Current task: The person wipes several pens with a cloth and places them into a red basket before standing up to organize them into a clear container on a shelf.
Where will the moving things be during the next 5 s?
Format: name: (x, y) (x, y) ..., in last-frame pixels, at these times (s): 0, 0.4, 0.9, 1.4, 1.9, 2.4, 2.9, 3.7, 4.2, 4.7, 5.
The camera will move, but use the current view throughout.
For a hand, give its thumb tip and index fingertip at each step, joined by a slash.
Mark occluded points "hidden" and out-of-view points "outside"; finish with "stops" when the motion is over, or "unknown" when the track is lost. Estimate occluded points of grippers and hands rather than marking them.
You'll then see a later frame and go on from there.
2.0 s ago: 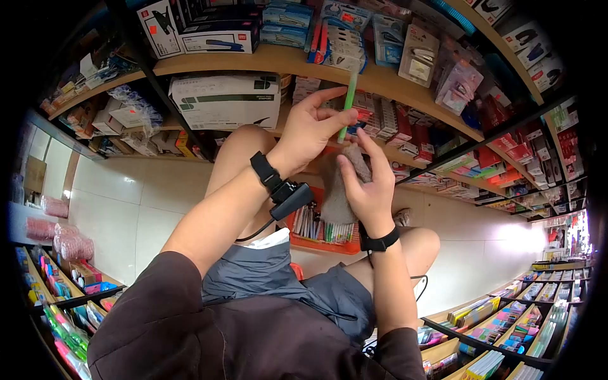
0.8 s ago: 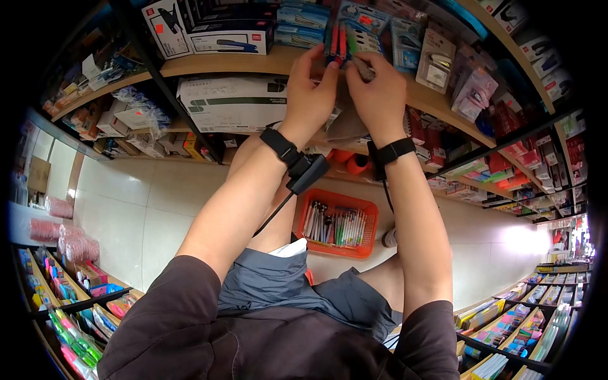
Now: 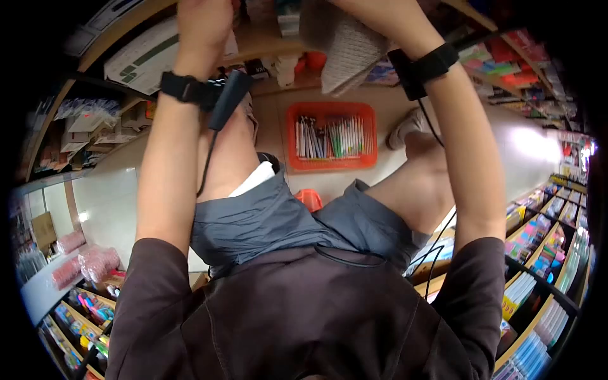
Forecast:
gray knitted cloth: (344, 46) (367, 86) (400, 102) (417, 95) (410, 90) (381, 85) (330, 114) (345, 139) (330, 146) (330, 147) (328, 129)
green pen with clear cap: hidden hidden hidden hidden hidden (360, 122) (345, 81) (359, 84) (346, 77) (346, 75) (331, 62)
left hand: outside (343, 69)/(341, 46) (383, 99)/(379, 93) (327, 139)/(325, 133) (339, 145)/(333, 141) (358, 127)/(357, 121) (333, 37)/(337, 24) (344, 40)/(356, 17) (329, 32)/(340, 14) (333, 30)/(352, 15) (326, 21)/(343, 14)
right hand: outside (365, 62)/(362, 48) (406, 85)/(412, 80) (429, 88)/(425, 79) (420, 80)/(412, 70) (388, 69)/(380, 62) (354, 87)/(357, 85) (370, 96)/(370, 91) (357, 99)/(356, 96) (354, 99)/(351, 95) (351, 95)/(356, 88)

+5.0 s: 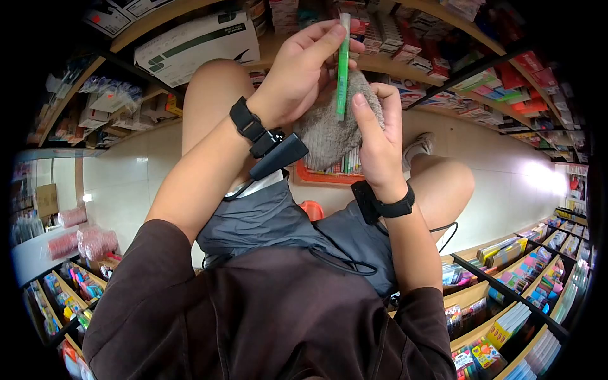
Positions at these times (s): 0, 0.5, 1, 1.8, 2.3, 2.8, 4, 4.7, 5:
gray knitted cloth: (334, 125) (358, 122) (364, 123) (368, 124) (364, 124) (384, 120) (394, 117) (407, 103) (389, 109)
green pen with clear cap: (343, 66) (336, 66) (348, 77) (371, 54) (382, 50) (398, 82) (396, 90) (390, 102) (376, 94)
left hand: (340, 30)/(357, 24) (354, 41)/(354, 30) (344, 46)/(364, 43) (377, 77)/(387, 60) (373, 79)/(379, 56) (377, 106)/(393, 86) (377, 112)/(394, 87) (382, 115)/(394, 94) (372, 92)/(378, 80)
right hand: (357, 97)/(363, 91) (371, 94)/(377, 93) (385, 92)/(386, 89) (392, 89)/(396, 89) (375, 95)/(383, 90) (403, 87)/(411, 85) (405, 85)/(412, 82) (403, 85)/(410, 77) (385, 91)/(392, 81)

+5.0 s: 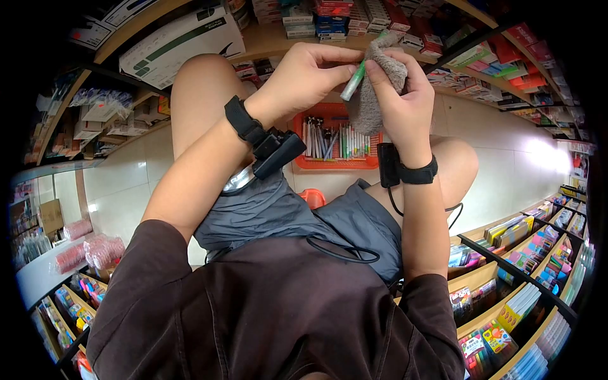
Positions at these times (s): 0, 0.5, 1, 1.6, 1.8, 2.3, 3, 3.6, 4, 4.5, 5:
gray knitted cloth: (376, 85) (369, 80) (363, 77) (347, 81) (345, 81) (352, 84) (388, 93) (356, 91) (339, 93) (344, 101) (353, 100)
green pen with clear cap: (361, 71) (360, 61) (365, 52) (354, 48) (357, 49) (362, 53) (374, 60) (355, 46) (336, 42) (361, 43) (382, 47)
left hand: (357, 70)/(363, 57) (350, 63)/(360, 51) (352, 63)/(362, 48) (340, 49)/(364, 48) (341, 50)/(366, 55) (346, 56)/(367, 62) (359, 69)/(367, 67) (338, 47)/(355, 46) (327, 37)/(349, 40) (342, 38)/(371, 41) (351, 51)/(376, 47)
right hand: (370, 67)/(376, 57) (355, 74)/(362, 63) (343, 86)/(351, 71) (328, 102)/(331, 85) (326, 104)/(329, 85) (341, 101)/(339, 79) (402, 57)/(410, 56) (347, 72)/(357, 60) (319, 104)/(323, 86) (337, 89)/(344, 73) (360, 73)/(372, 62)

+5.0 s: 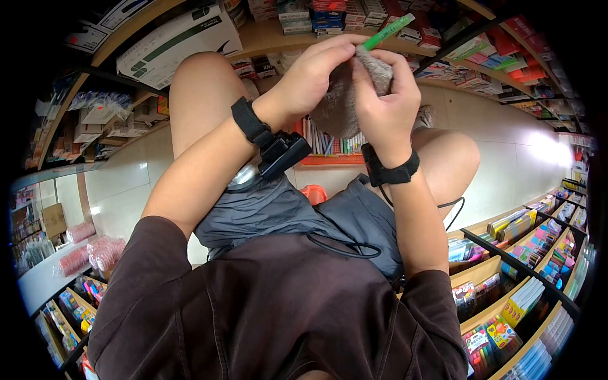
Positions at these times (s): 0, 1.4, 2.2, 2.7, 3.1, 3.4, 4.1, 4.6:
gray knitted cloth: (350, 93) (399, 95) (376, 99) (375, 82) (356, 80) (376, 76) (378, 72) (341, 92)
green pen with clear cap: (378, 39) (388, 48) (347, 23) (326, 46) (357, 48) (366, 53) (352, 69) (294, 32)
left hand: (346, 44)/(372, 40) (356, 50)/(365, 43) (305, 8)/(320, 3) (313, 14)/(327, 13) (358, 45)/(367, 37) (364, 53)/(374, 47) (357, 60)/(364, 63) (280, 4)/(302, 5)
right hand: (356, 65)/(368, 54) (432, 51)/(428, 40) (389, 61)/(389, 46) (391, 53)/(394, 41) (370, 66)/(377, 49) (400, 59)/(408, 45) (378, 65)/(386, 52) (352, 71)/(354, 58)

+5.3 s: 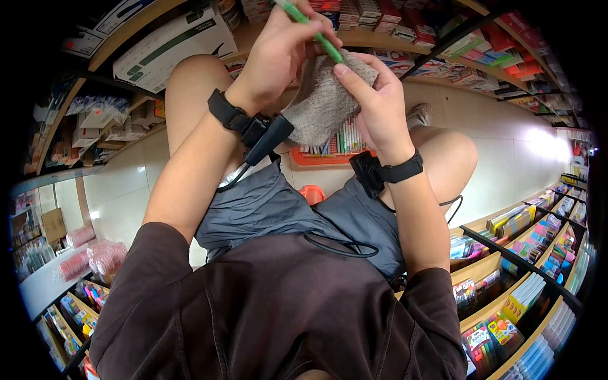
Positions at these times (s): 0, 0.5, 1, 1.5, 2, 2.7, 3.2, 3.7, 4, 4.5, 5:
gray knitted cloth: (328, 100) (340, 97) (339, 96) (339, 99) (342, 98) (346, 97) (343, 99) (338, 107) (354, 90) (351, 73) (354, 84)
green pen with clear cap: (312, 28) (322, 25) (321, 26) (322, 26) (324, 25) (329, 28) (331, 27) (319, 17) (299, 10) (327, 23) (355, 47)
left hand: (310, 14)/(320, 5) (332, 35)/(325, 18) (334, 35)/(320, 15) (340, 35)/(318, 18) (346, 33)/(320, 12) (337, 43)/(336, 26) (342, 40)/(335, 26) (339, 39)/(335, 23) (325, 25)/(320, 6) (339, 46)/(329, 17) (343, 74)/(357, 45)
right hand: (340, 69)/(341, 55) (347, 67)/(349, 54) (345, 70)/(347, 55) (344, 69)/(348, 55) (346, 68)/(352, 57) (350, 68)/(356, 56) (345, 70)/(355, 58) (334, 77)/(340, 67) (367, 61)/(369, 56) (358, 67)/(360, 53) (361, 62)/(367, 53)

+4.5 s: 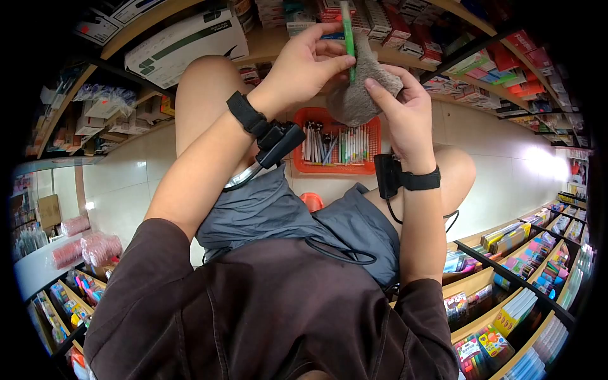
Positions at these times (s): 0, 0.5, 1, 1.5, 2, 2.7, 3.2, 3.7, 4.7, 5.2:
gray knitted cloth: (361, 87) (364, 98) (403, 88) (391, 95) (322, 97) outside (346, 25) (327, 8) (288, 8) (288, 12)
green pen with clear cap: (349, 40) (371, 65) (382, 85) (349, 27) outside hidden hidden hidden hidden outside
left hand: (352, 60)/(345, 31) (354, 87)/(369, 60) (356, 104)/(380, 84) (345, 65)/(352, 42) (321, 33)/(312, 10) outside outside outside outside outside
right hand: (368, 82)/(372, 68) (372, 78)/(378, 69) (423, 68)/(428, 62) (425, 70)/(420, 58) (323, 55)/(330, 30) outside outside outside outside outside

